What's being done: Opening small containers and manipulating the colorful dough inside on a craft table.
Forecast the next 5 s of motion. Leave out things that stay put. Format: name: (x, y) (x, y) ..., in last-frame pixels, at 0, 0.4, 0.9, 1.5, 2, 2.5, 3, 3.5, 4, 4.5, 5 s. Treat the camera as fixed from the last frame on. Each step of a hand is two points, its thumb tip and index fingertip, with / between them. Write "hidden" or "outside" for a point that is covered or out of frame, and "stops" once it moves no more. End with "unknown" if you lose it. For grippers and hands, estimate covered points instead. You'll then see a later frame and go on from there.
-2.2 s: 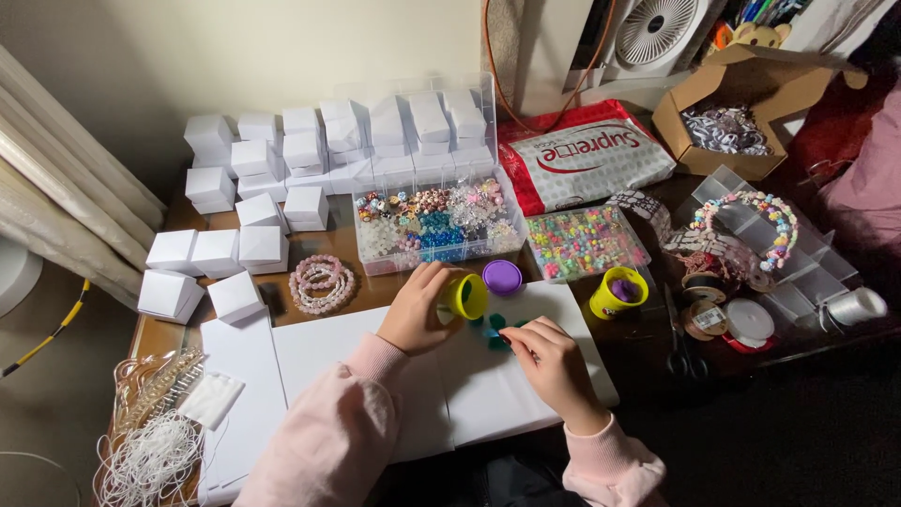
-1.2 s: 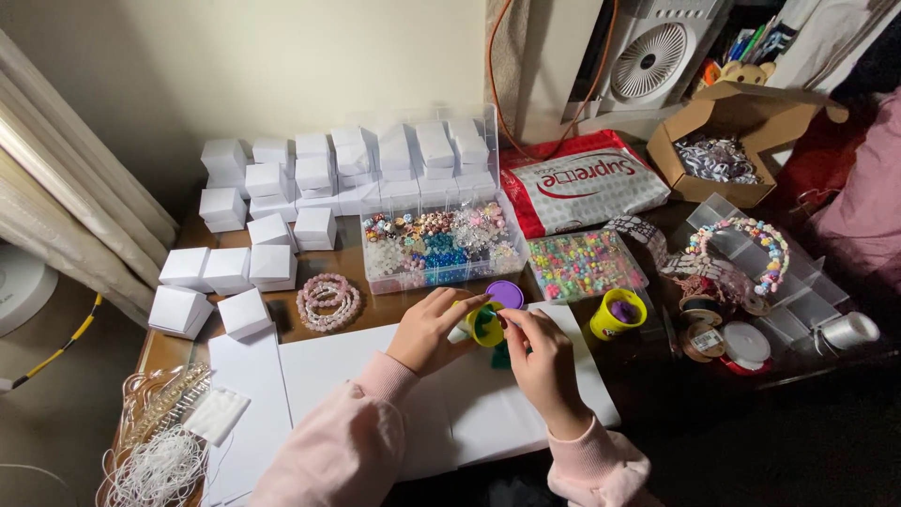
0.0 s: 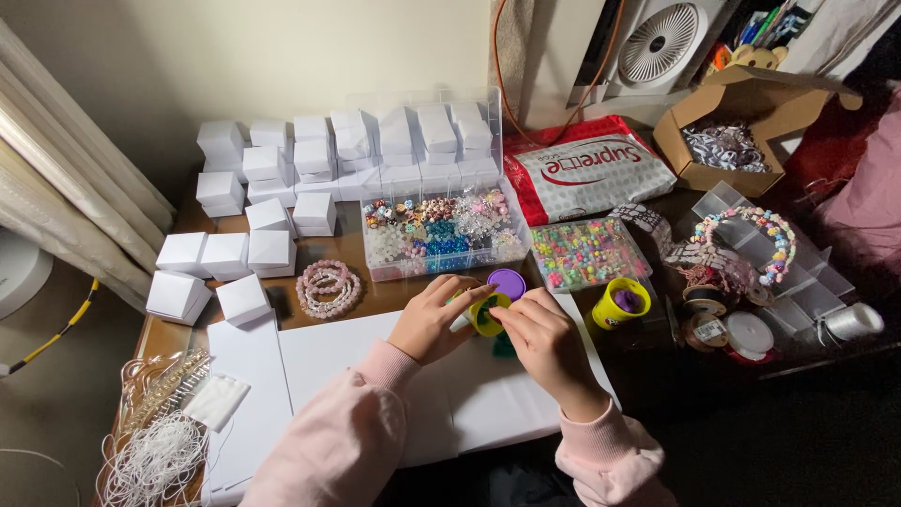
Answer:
yellow dough tub: (486, 313) (485, 309) (478, 305) (476, 301) (475, 300) (475, 301) (488, 305) (493, 316) (484, 307) (479, 303) (477, 295)
small blue plastic sculpting tool: (491, 313) (494, 310) (498, 322) (504, 330) (502, 329) (506, 324) (508, 311) (508, 315) (501, 319) (500, 331) (507, 321)
left hand: (476, 321)/(487, 291) (476, 316)/(486, 286) (469, 304)/(488, 285) (471, 298)/(482, 294) (473, 297)/(484, 290) (461, 297)/(486, 277) (482, 316)/(489, 278) (484, 321)/(499, 291) (473, 300)/(497, 287) (477, 299)/(489, 294) (467, 295)/(478, 271)
right hand: (500, 312)/(493, 314) (507, 313)/(500, 316) (514, 327)/(505, 326) (515, 334)/(507, 331) (512, 333)/(505, 329) (520, 326)/(510, 319) (527, 321)/(518, 314) (521, 322)/(514, 316) (517, 326)/(513, 322) (513, 335)/(507, 332) (524, 324)/(516, 320)

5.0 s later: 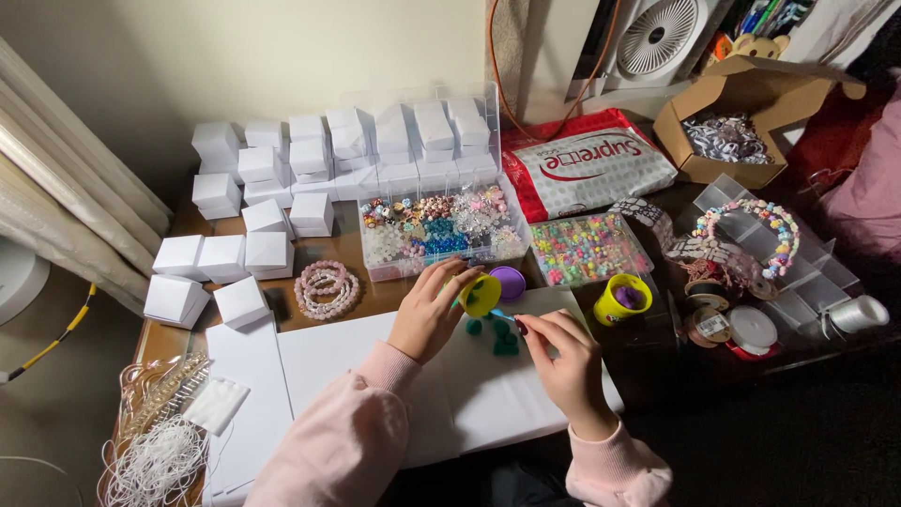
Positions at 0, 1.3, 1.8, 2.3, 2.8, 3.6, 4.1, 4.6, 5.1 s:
yellow dough tub: (477, 294) (483, 302) (483, 307) (482, 307) (471, 287) (492, 318) (483, 305) (484, 312) (479, 335)
small blue plastic sculpting tool: (508, 320) (503, 320) (507, 331) (506, 338) (510, 325) (508, 316) (514, 321) (509, 337) (500, 348)
left hand: (467, 294)/(478, 269) (473, 292)/(494, 281) (481, 302)/(492, 299) (480, 303)/(491, 297) (464, 294)/(467, 261) (484, 307)/(501, 295) (476, 297)/(498, 287) (482, 302)/(494, 302) (456, 332)/(487, 321)
right hand: (525, 323)/(517, 319) (517, 327)/(508, 324) (522, 333)/(516, 330) (520, 338)/(516, 337) (528, 328)/(518, 326) (520, 323)/(514, 321) (533, 325)/(524, 322) (523, 338)/(520, 337) (508, 350)/(505, 355)

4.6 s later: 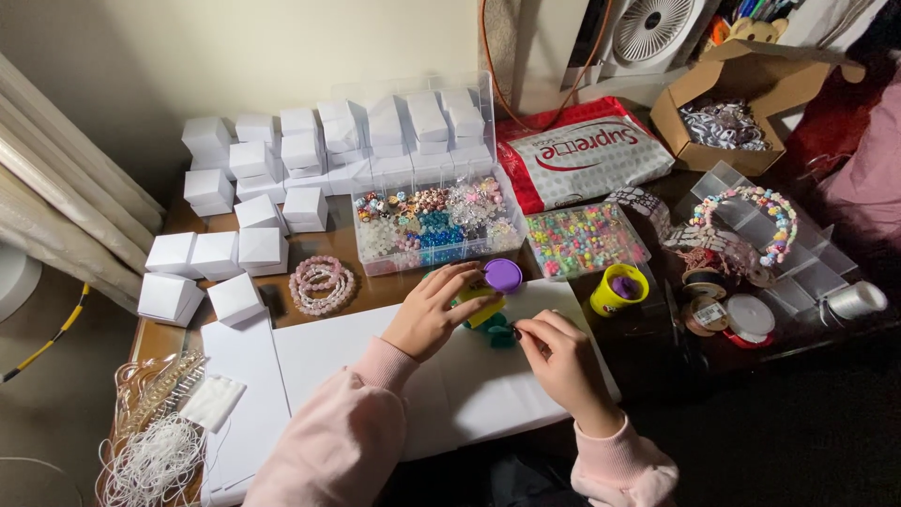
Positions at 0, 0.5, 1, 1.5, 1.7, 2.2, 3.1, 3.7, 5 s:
yellow dough tub: (480, 306) (475, 328) (473, 326) (470, 306) (468, 293) (482, 308) (482, 306) (475, 302) (461, 306)
small blue plastic sculpting tool: (505, 330) (497, 341) (494, 339) (492, 343) (507, 320) (494, 302) (494, 306) (498, 315) (490, 325)
left hand: (477, 295)/(490, 295) (453, 326)/(483, 314) (447, 324)/(474, 309) (448, 314)/(471, 288) (456, 299)/(470, 272) (476, 306)/(482, 281) (465, 292)/(484, 282) (465, 290)/(477, 286) (437, 314)/(457, 289)
right hand: (520, 330)/(516, 330) (505, 343)/(502, 348) (502, 343)/(497, 347) (508, 341)/(503, 342) (530, 326)/(520, 319) (506, 310)/(503, 306) (508, 313)/(501, 320) (513, 321)/(509, 321) (509, 330)/(501, 326)

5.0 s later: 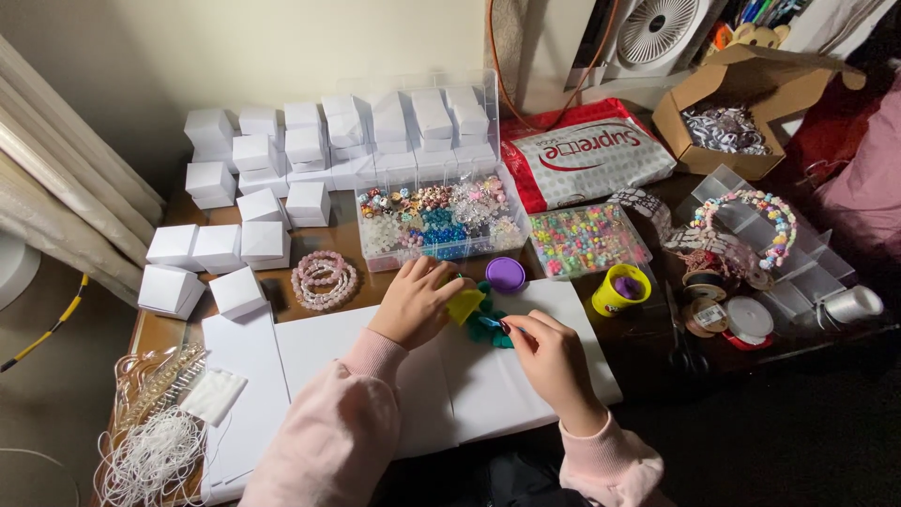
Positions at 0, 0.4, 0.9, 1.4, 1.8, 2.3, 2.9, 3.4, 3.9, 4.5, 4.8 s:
yellow dough tub: (463, 303) (462, 292) (464, 278) (477, 294) (473, 295) (477, 296) (481, 299) (471, 289) (445, 320) (455, 322) (447, 326)
small blue plastic sculpting tool: (493, 323) (495, 322) (506, 304) (484, 285) (476, 289) (478, 291) (480, 300) (505, 309) (535, 328) (524, 336) (523, 334)
left hand: (440, 310)/(460, 286) (444, 281)/(459, 278) (456, 293)/(456, 254) (476, 301)/(469, 266) (472, 294)/(470, 264) (471, 296)/(476, 268) (471, 297)/(479, 272) (463, 302)/(467, 265) (427, 340)/(438, 301) (426, 338)/(447, 306) (426, 355)/(437, 314)
right hand: (512, 328)/(504, 323) (513, 325)/(507, 323) (529, 312)/(522, 309) (495, 289)/(491, 287) (490, 292)/(484, 294) (491, 294)/(484, 295) (494, 300)/(485, 306) (521, 314)/(514, 313) (554, 330)/(550, 327) (540, 335)/(534, 333) (539, 335)/(534, 333)

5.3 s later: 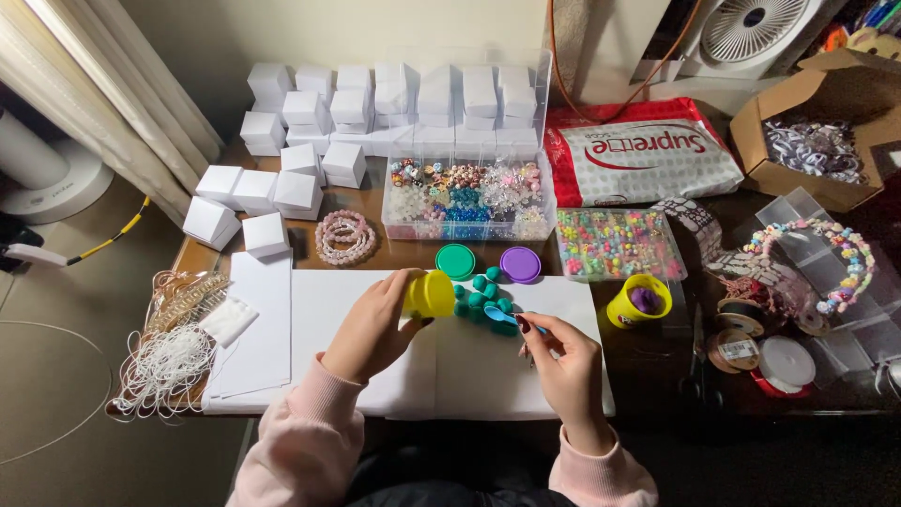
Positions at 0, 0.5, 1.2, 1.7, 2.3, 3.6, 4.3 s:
yellow dough tub: (429, 294) (460, 336) (464, 341) (463, 337) (460, 335) (433, 308) (436, 307)
small blue plastic sculpting tool: (505, 317) (472, 334) (467, 336) (465, 333) (463, 327) (509, 315) (509, 318)
left hand: (431, 319)/(427, 280) (461, 351)/(459, 306) (469, 349)/(464, 315) (463, 345)/(459, 314) (463, 342)/(459, 310) (445, 323)/(405, 289) (448, 326)/(408, 283)
right hand: (523, 326)/(519, 321) (489, 346)/(488, 337) (483, 330)/(490, 352) (476, 340)/(481, 350) (476, 324)/(474, 322) (528, 323)/(521, 321) (528, 324)/(522, 324)

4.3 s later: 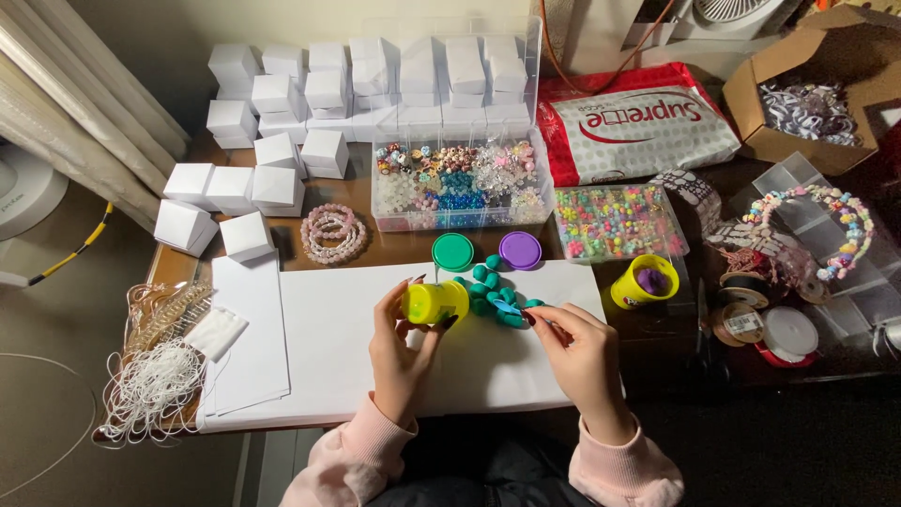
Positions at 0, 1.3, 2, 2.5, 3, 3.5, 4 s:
yellow dough tub: (435, 303) (407, 305) (414, 311) (417, 320) stops
small blue plastic sculpting tool: (514, 310) (422, 323) (412, 323) (407, 320) hidden hidden hidden
left hand: (449, 322)/(404, 280) (380, 298)/(407, 283) (376, 294)/(414, 290) (384, 297)/(416, 311) (383, 295)/(428, 307) (387, 290)/(419, 311) (386, 290)/(416, 307)
right hand: (534, 316)/(528, 316) (447, 332)/(447, 325) (430, 326)/(420, 328) (422, 307)/(438, 331) (424, 306)/(439, 319) (409, 307)/(433, 319) (425, 309)/(436, 312)

